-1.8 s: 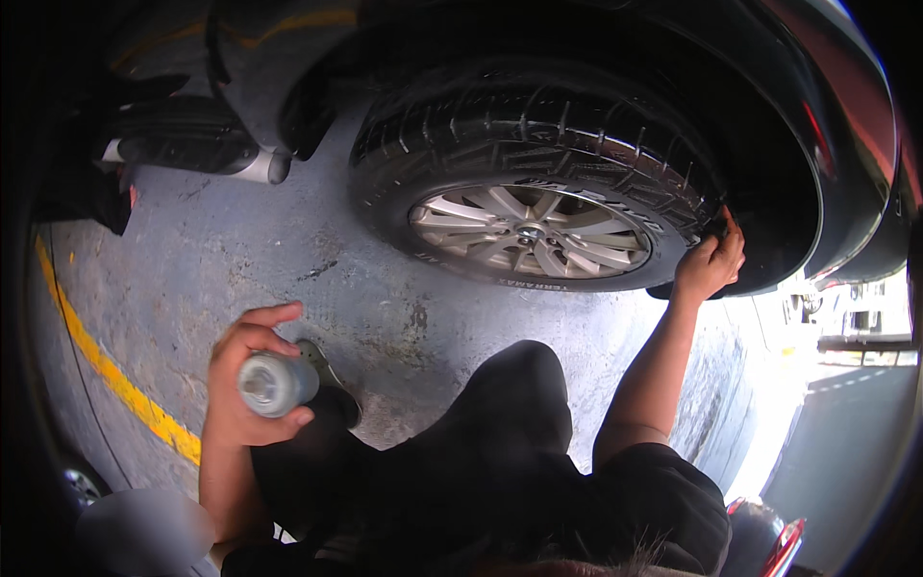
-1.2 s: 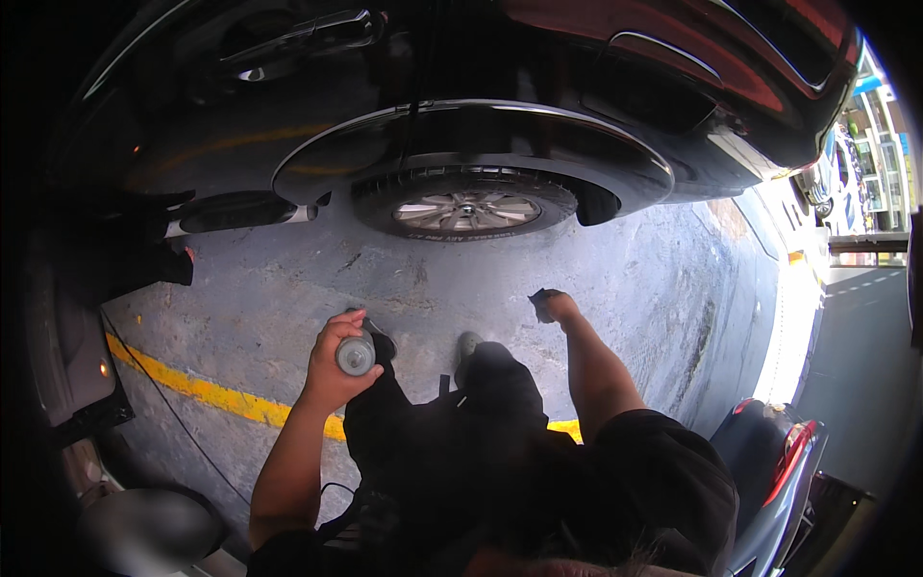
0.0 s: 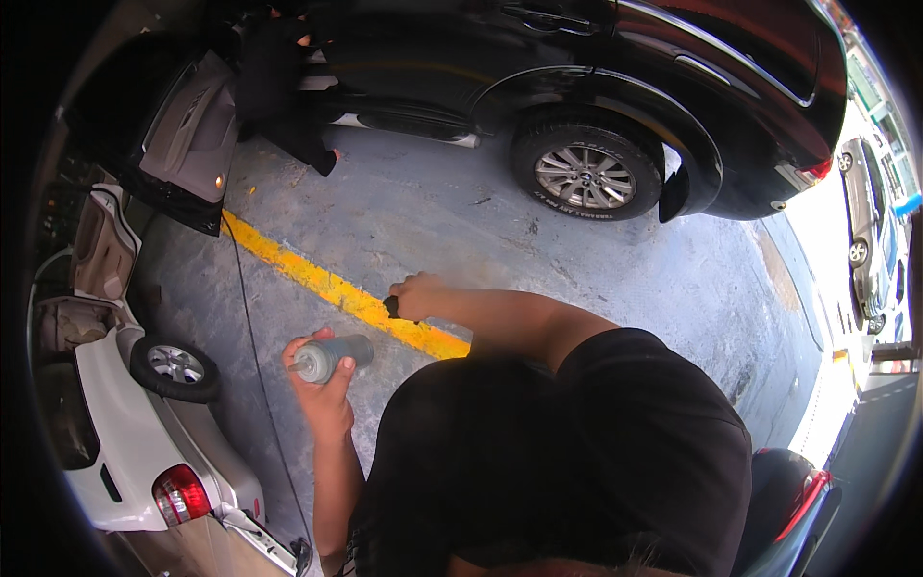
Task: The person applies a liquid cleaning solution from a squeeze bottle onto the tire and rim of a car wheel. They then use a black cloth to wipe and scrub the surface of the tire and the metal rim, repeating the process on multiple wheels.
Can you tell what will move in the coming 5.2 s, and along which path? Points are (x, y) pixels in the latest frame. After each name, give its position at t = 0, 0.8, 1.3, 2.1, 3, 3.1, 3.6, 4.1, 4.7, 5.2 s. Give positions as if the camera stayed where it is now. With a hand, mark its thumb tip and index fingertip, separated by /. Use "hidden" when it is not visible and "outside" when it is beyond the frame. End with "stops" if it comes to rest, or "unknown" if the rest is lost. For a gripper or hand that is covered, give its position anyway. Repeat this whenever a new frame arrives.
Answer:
translucent squeeze bottle: (333, 358) (200, 409) (181, 405) (113, 324) (122, 238) (122, 230) (128, 197) (124, 144) (127, 117) (125, 118)
black sponge pad: (392, 306) (233, 364) (336, 221) (160, 280) (119, 224) (118, 214) (128, 179) (134, 143) (139, 119) (138, 119)
left hand: (350, 358)/(308, 336) (205, 398)/(197, 404) (181, 395)/(180, 401) (112, 323)/(112, 323) (122, 242)/(122, 231) (121, 235)/(123, 225) (128, 202)/(129, 193) (123, 147)/(123, 137) (124, 120)/(128, 112) (123, 123)/(125, 113)
right hand: (407, 308)/(402, 298) (233, 359)/(234, 360) (333, 228)/(341, 224) (156, 282)/(160, 283) (118, 221)/(119, 226) (116, 211)/(117, 216) (127, 174)/(128, 179) (136, 134)/(134, 142) (141, 110)/(137, 119) (139, 112)/(135, 119)

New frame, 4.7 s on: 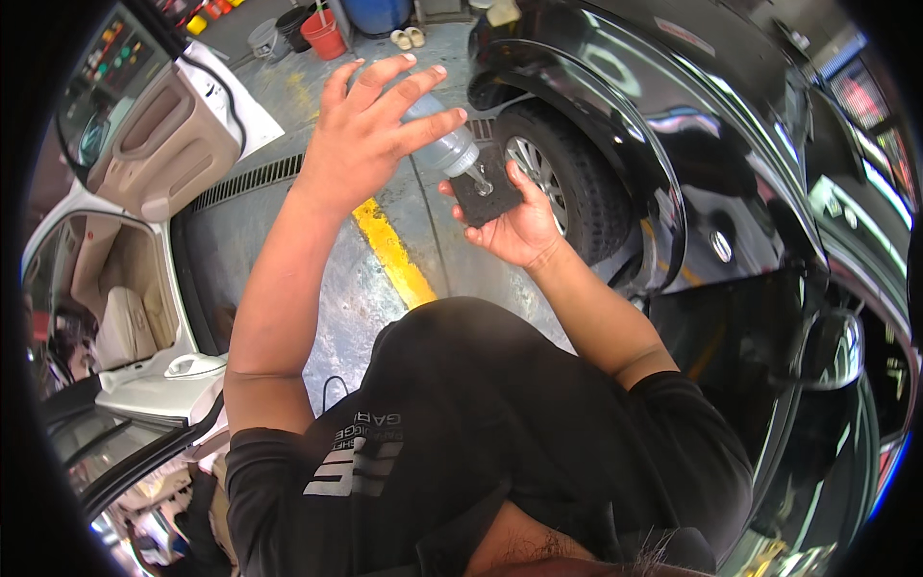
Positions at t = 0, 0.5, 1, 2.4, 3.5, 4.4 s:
translucent squeeze bottle: (437, 133) (364, 62) (373, 8) (434, 109) (519, 80) (539, 105)
black sponge pad: (485, 186) (420, 110) (410, 55) (450, 171) (561, 264) hidden
left hand: (395, 118)/(451, 107) (336, 67)/(377, 40) (356, 7)/outside (419, 119)/(449, 108) (504, 68)/(544, 76) (536, 98)/(559, 105)
right hand: (517, 157)/(462, 163) (436, 83)/(402, 97) (435, 35)/(396, 43) (465, 178)/(461, 163) (557, 262)/(562, 264) (519, 135)/(520, 140)

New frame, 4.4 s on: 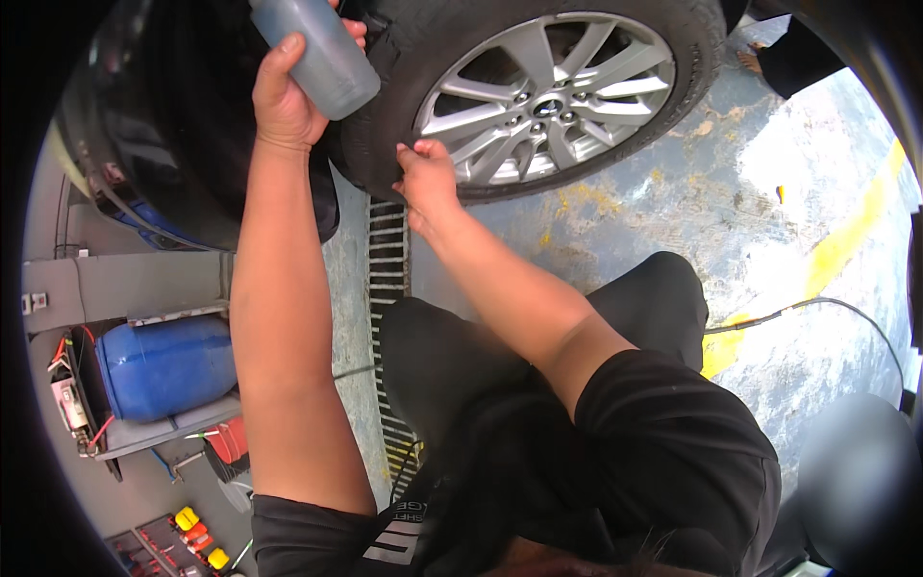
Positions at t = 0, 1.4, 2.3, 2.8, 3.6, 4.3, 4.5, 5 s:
translucent squeeze bottle: (314, 50) (292, 62) (269, 74) (297, 62) (325, 46) (317, 49) (298, 59) (275, 71)
black sponge pad: hidden (678, 30) (631, 144) (447, 205) (676, 46) (704, 92) (668, 24) (660, 132)
left hand: (281, 43)/(327, 7) (270, 58)/(306, 21) (239, 67)/(278, 25) (254, 59)/(295, 25) (315, 33)/(339, 7) (303, 42)/(327, 10) (285, 57)/(308, 24) (259, 65)/(283, 30)
right hand: (400, 147)/(413, 147) (675, 41)/(672, 24) (627, 151)/(633, 143) (441, 204)/(453, 202) (686, 29)/(679, 23) (700, 84)/(707, 77) (672, 37)/(691, 20) (650, 134)/(668, 129)

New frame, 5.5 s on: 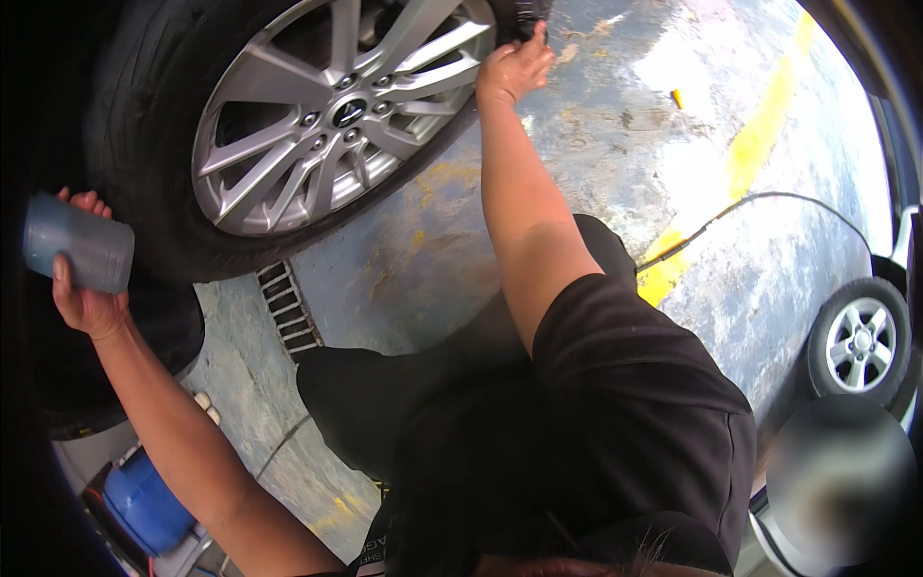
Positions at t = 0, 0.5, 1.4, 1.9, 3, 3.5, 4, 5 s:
translucent squeeze bottle: (78, 245) (82, 253) (114, 317) (219, 428) (210, 388) (136, 242) (121, 272) (129, 277)
black sponge pad: (525, 29) (456, 133) (313, 182) (203, 241) outside outside (513, 80) (226, 279)
left hand: (57, 259)/(71, 193) (54, 266)/(66, 196) (80, 341)/(63, 250) (254, 455)/(209, 401) (233, 401)/(184, 346) (136, 252)/(110, 198) (118, 284)/(94, 230) (118, 279)/(111, 229)
right hand: (514, 46)/(546, 29) (451, 139)/(460, 141) (187, 202)/(173, 234) (213, 236)/(211, 241) outside outside (507, 88)/(518, 77) (235, 260)/(221, 273)

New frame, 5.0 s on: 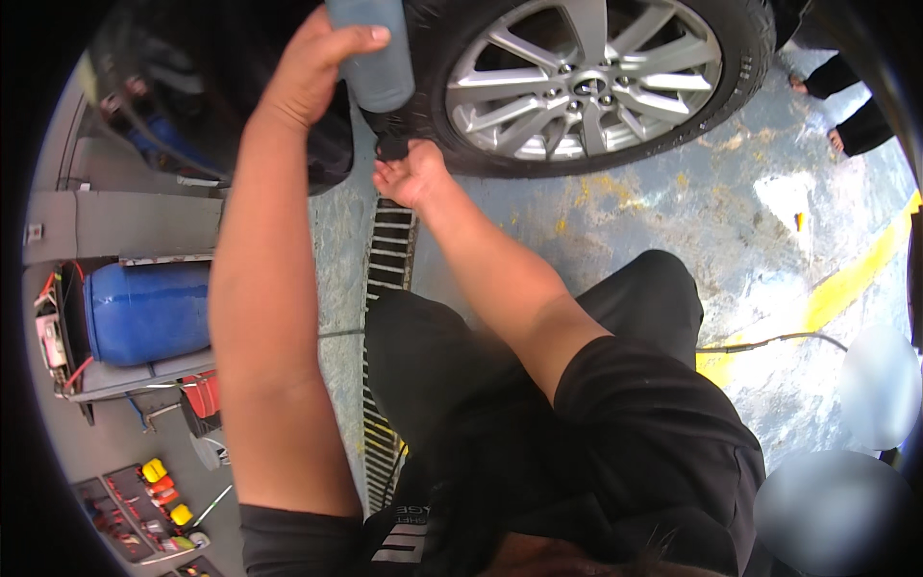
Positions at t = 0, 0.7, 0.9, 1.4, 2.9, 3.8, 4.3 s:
translucent squeeze bottle: (371, 46) (444, 215) (474, 191) (523, 193) (415, 73) (379, 95) (387, 99)
black sponge pad: (391, 147) (566, 186) (560, 210) (586, 213) outside outside (798, 16)
left hand: (374, 32)/(378, 2) (417, 242)/(423, 189) (429, 191)/(463, 160) (474, 167)/(520, 153) (435, 69)/(405, 30) (400, 103)/(386, 59) (399, 109)/(381, 56)
right hand: (410, 138)/(391, 139) (611, 159)/(547, 159) (598, 181)/(537, 183) (623, 179)/(563, 186) outside outside (789, 37)/(809, 29)

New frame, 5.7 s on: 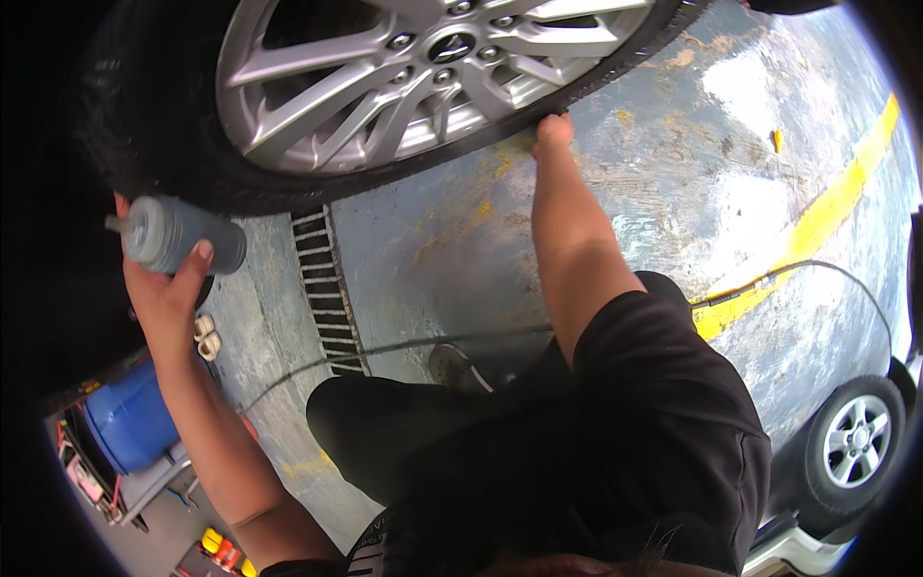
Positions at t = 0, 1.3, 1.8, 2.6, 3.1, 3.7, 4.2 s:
translucent squeeze bottle: (183, 238) (212, 438) (310, 339) (335, 309) (352, 293) (298, 286) (331, 283)
black sponge pad: (555, 113) (148, 146) hidden hidden hidden (133, 117) outside
left hand: (199, 241)/(136, 188) (250, 464)/(206, 419) (331, 367)/(301, 298) (351, 349)/(345, 280) (364, 332)/(363, 267) (329, 316)/(298, 247) (345, 291)/(318, 252)
right hand: (548, 117)/(548, 102) (159, 120)/(126, 162) unknown

